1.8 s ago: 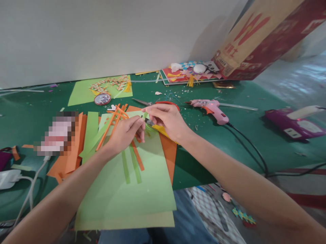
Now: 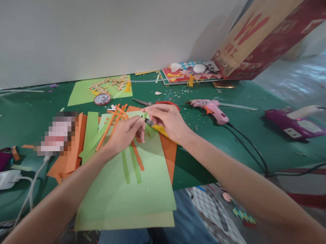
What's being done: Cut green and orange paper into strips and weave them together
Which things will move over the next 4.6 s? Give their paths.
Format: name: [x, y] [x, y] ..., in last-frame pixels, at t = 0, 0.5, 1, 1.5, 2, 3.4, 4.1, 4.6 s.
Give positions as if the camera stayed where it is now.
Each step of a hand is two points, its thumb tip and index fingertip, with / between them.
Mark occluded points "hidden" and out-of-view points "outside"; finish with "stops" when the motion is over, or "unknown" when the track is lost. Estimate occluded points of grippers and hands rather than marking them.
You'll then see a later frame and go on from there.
right hand: [146, 109]/[144, 113] [146, 110]/[143, 114] [147, 108]/[145, 112] [143, 109]/[146, 114] [140, 113]/[148, 119] [140, 112]/[151, 120] [143, 110]/[146, 116] [142, 111]/[145, 116]

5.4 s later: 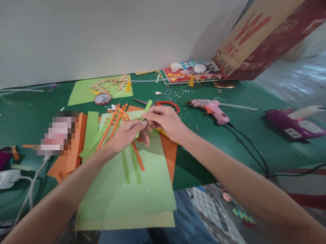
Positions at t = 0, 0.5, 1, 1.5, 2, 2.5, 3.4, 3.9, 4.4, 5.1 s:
folded light green paper strip: [144, 117] [144, 116] [142, 114] [141, 114] [144, 115] [146, 118] [142, 122] [136, 132] [136, 133] [137, 130]
left hand: [148, 121]/[148, 133] [146, 122]/[148, 134] [146, 121]/[147, 133] [147, 118]/[143, 132] [149, 122]/[147, 135] [148, 127]/[146, 141] [147, 120]/[148, 132] [145, 118]/[147, 132] [143, 116]/[147, 130] [147, 119]/[146, 132]
right hand: [140, 115]/[149, 121] [140, 114]/[148, 121] [141, 112]/[145, 117] [137, 120]/[146, 122] [137, 117]/[149, 121] [145, 108]/[156, 115] [140, 114]/[149, 121] [140, 112]/[149, 121] [140, 112]/[145, 118] [141, 113]/[146, 116]

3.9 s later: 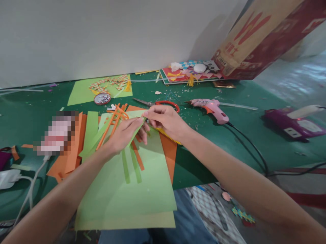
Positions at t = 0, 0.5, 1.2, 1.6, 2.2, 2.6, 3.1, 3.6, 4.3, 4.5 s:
folded light green paper strip: [136, 131] [135, 132] [137, 130] [142, 117] [143, 115] [144, 113] [146, 111] [158, 97] [155, 100] [155, 100]
left hand: [145, 118]/[147, 132] [142, 115]/[146, 130] [146, 119]/[146, 132] [145, 117]/[142, 132] [146, 118]/[141, 131] [146, 119]/[142, 132] [146, 119]/[142, 132] [125, 107]/[129, 118] [129, 126]/[134, 123] [127, 126]/[133, 125]
right hand: [140, 111]/[149, 121] [140, 112]/[145, 118] [141, 113]/[145, 116] [142, 111]/[145, 114] [140, 112]/[147, 118] [139, 111]/[149, 119] [141, 110]/[152, 118] [157, 89]/[163, 106] [154, 93]/[156, 107] [153, 93]/[156, 107]

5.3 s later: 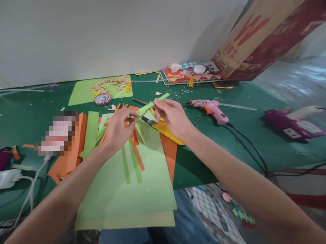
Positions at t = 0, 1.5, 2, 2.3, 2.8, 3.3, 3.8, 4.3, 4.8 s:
folded light green paper strip: [154, 103] [152, 104] [152, 105] [152, 104] [155, 102] [160, 97] [159, 99] [152, 108] [148, 114]
folded light green paper strip: [140, 131] [152, 121] [153, 123] [152, 124] [150, 125] [151, 119] [151, 121] [149, 120] [146, 118]
left hand: [131, 120]/[137, 119] [139, 123]/[142, 115] [141, 125]/[141, 126] [141, 126]/[145, 125] [144, 128]/[152, 123] [140, 120]/[143, 117] [136, 121]/[143, 115] [137, 121]/[144, 115] [139, 121]/[146, 114]
right hand: [153, 99]/[159, 114] [150, 99]/[155, 111] [150, 99]/[155, 111] [151, 96]/[159, 111] [157, 92]/[164, 110] [162, 88]/[167, 108] [159, 96]/[160, 105] [149, 107]/[158, 116] [143, 117]/[151, 121]

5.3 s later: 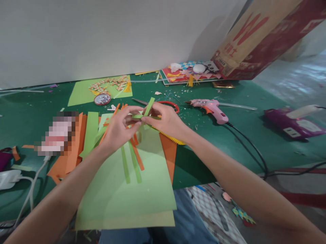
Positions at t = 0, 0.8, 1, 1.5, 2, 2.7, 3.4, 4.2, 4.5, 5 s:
folded light green paper strip: [147, 112] [145, 111] [144, 111] [141, 123] [138, 126] [135, 129] [135, 130] [136, 130] [135, 131] [134, 135]
left hand: [142, 122]/[143, 112] [141, 121]/[139, 100] [140, 121]/[137, 99] [147, 120]/[140, 104] [142, 120]/[141, 108] [142, 118]/[142, 108] [147, 117]/[139, 125] [145, 115]/[141, 123] [143, 114]/[141, 121] [142, 120]/[141, 128]
right hand: [141, 118]/[146, 118] [144, 111]/[150, 120] [146, 109]/[150, 116] [139, 119]/[145, 122] [145, 113]/[150, 120] [145, 112]/[151, 119] [143, 115]/[148, 121] [145, 114]/[150, 121] [146, 114]/[150, 121] [144, 118]/[147, 123]

